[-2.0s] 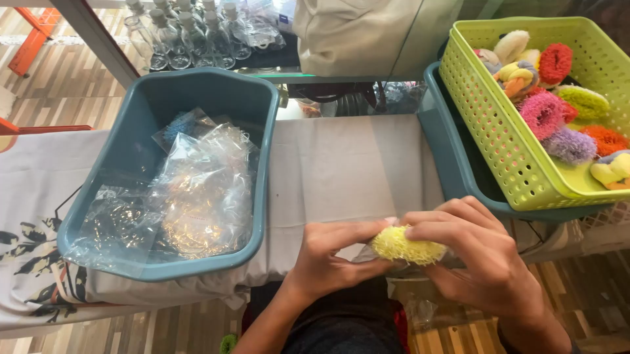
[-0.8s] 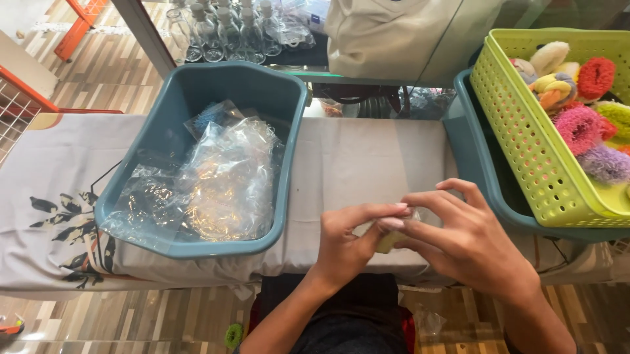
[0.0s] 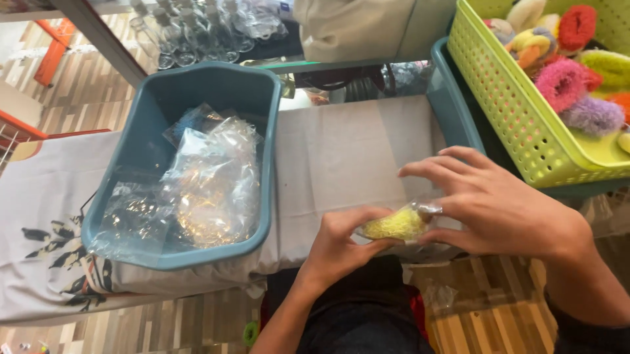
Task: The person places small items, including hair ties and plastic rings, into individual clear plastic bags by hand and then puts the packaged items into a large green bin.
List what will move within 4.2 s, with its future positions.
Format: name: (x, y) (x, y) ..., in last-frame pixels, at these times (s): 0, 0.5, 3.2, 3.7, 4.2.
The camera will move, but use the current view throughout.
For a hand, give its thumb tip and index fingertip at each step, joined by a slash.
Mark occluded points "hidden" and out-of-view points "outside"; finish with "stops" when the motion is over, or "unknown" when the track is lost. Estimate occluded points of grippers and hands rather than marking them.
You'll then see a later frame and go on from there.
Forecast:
yellow fluffy hair tie: (396, 226) (387, 227) (63, 219) stops
clear plastic bag: (400, 223) (388, 224) (57, 230) stops
clear plastic bag: hidden hidden (193, 126) (196, 137) (173, 96)
left hand: (397, 241)/(392, 214) (394, 245)/(383, 222) (184, 139)/(185, 122) (181, 129)/(178, 116) (141, 104)/(158, 77)
right hand: (423, 240)/(422, 221) (441, 232)/(445, 219) unknown

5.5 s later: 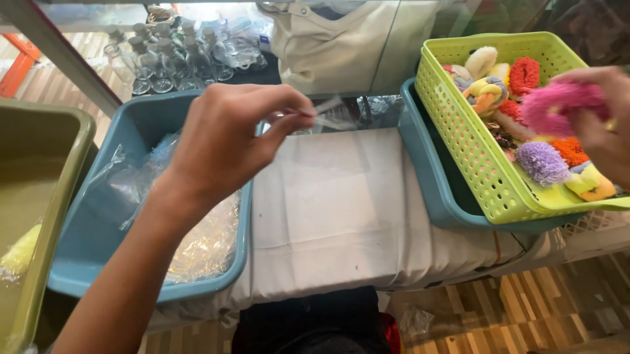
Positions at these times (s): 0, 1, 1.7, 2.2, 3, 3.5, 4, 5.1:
pink fluffy hair tie: (563, 108) (347, 237) (422, 245) (381, 218) (346, 228) (356, 229) (329, 202) hidden
clear plastic bag: (323, 116) (343, 212) (347, 208) (344, 228) (335, 234) (349, 227) (331, 193) hidden
left hand: (308, 121)/(307, 116) (380, 272)/(334, 178) (347, 218)/(344, 208) (357, 241)/(359, 216) (360, 245)/(355, 214) (352, 227)/(352, 200) (320, 243)/(284, 182) (310, 327)/(310, 321)
right hand: (571, 106)/(554, 85) (355, 227)/(364, 211) (410, 233)/(412, 198) (404, 215)/(410, 189) (366, 229)/(357, 209) (359, 254)/(363, 208) (351, 187)/(366, 150) (240, 199)/(253, 197)

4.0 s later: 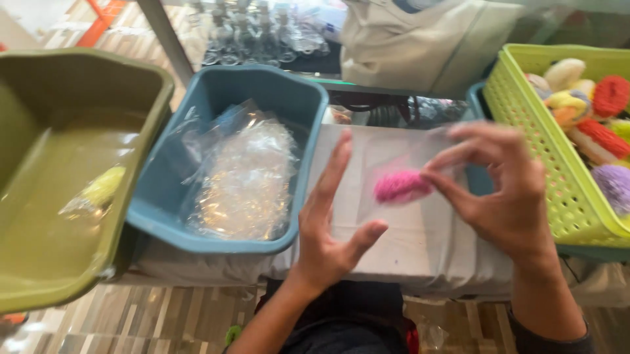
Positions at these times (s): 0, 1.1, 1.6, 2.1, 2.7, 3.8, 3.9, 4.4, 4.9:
pink fluffy hair tie: (402, 187) hidden hidden (113, 155) stops
clear plastic bag: (408, 177) hidden hidden (97, 164) stops
purple fluffy hair tie: (614, 187) (614, 187) (622, 188) (578, 196) (511, 207) (470, 229) (460, 236) (501, 246) (484, 271)
clear plastic bag: hidden hidden hidden (253, 122) (250, 116) (404, 237) (398, 244) (420, 243) (405, 237)
left hand: (385, 226)/(360, 160) (327, 316)/(329, 310) unknown
right hand: (420, 178)/(446, 142) (302, 174)/(315, 174) (618, 207)/outside unknown

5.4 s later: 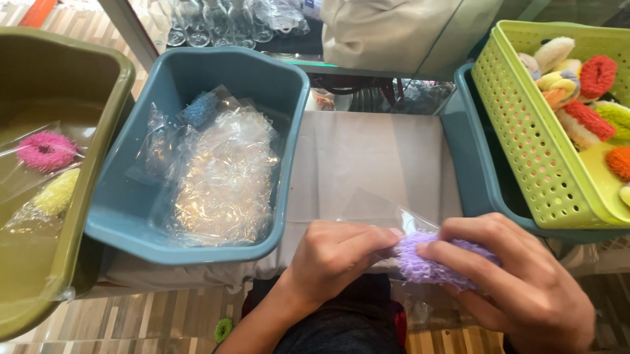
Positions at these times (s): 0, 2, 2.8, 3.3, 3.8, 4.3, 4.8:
purple fluffy hair tie: (438, 261) (601, 182) stops
clear plastic bag: (389, 224) (417, 208) (417, 222) (415, 232) (409, 240) (404, 235) (385, 243)
red and white fluffy hair tie: (586, 123) (544, 262) (434, 260) (438, 277) (422, 285) (430, 274) (425, 282)
left hand: (388, 250)/(393, 237) (397, 241)/(405, 219) (393, 262)/(416, 232) (390, 253)/(404, 229) (387, 262)/(393, 222) (375, 266)/(390, 259) (373, 273)/(371, 264)
right hand: (446, 286)/(431, 242) (548, 262)/(538, 211) (462, 281)/(434, 241) (464, 296)/(440, 254) (457, 312)/(422, 274) (451, 312)/(420, 270) (452, 316)/(419, 279)

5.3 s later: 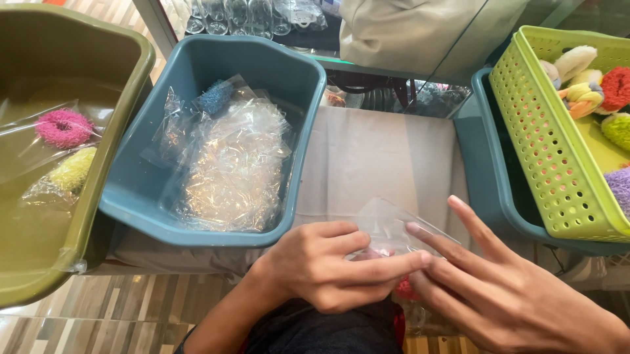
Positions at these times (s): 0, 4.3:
clear plastic bag: (394, 231) outside
red and white fluffy hair tie: (392, 272) outside
red and white fluffy hair tie: (616, 88) (578, 152)
left hand: (380, 273)/(380, 273) (331, 129)/(334, 133)
right hand: (444, 308)/(418, 278) (518, 170)/(539, 89)

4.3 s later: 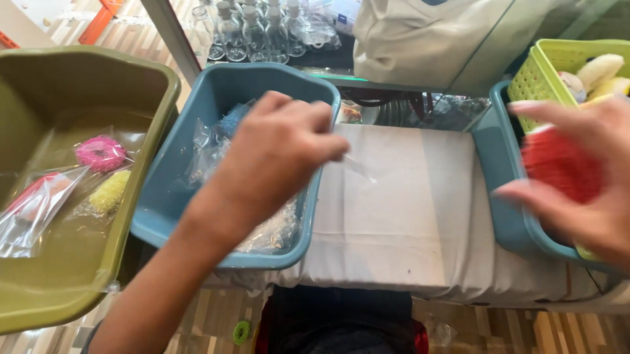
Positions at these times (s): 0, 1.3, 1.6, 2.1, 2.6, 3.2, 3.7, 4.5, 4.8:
red and white fluffy hair tie: (561, 165) (443, 251) (445, 260) (457, 261) (481, 233) (475, 254) outside (466, 281) (465, 268)
clear plastic bag: (352, 165) hidden hidden (264, 133) (333, 150) (428, 247) (451, 266) (436, 276) (421, 283)
left hand: (332, 148)/(335, 152) (276, 180)/(242, 167) (247, 148)/(249, 136) (247, 131)/(258, 123) (338, 129)/(319, 120) (432, 260)/(442, 235) (435, 260)/(427, 251) (434, 276)/(440, 259) (431, 281)/(440, 256)
right hand: (509, 183)/(525, 107) (424, 254)/(414, 229) (429, 266)/(418, 239) (441, 263)/(433, 238) (448, 248)/(458, 196) (440, 262)/(443, 252) (595, 305)/(625, 263) (478, 300)/(461, 258) (466, 301)/(427, 260)

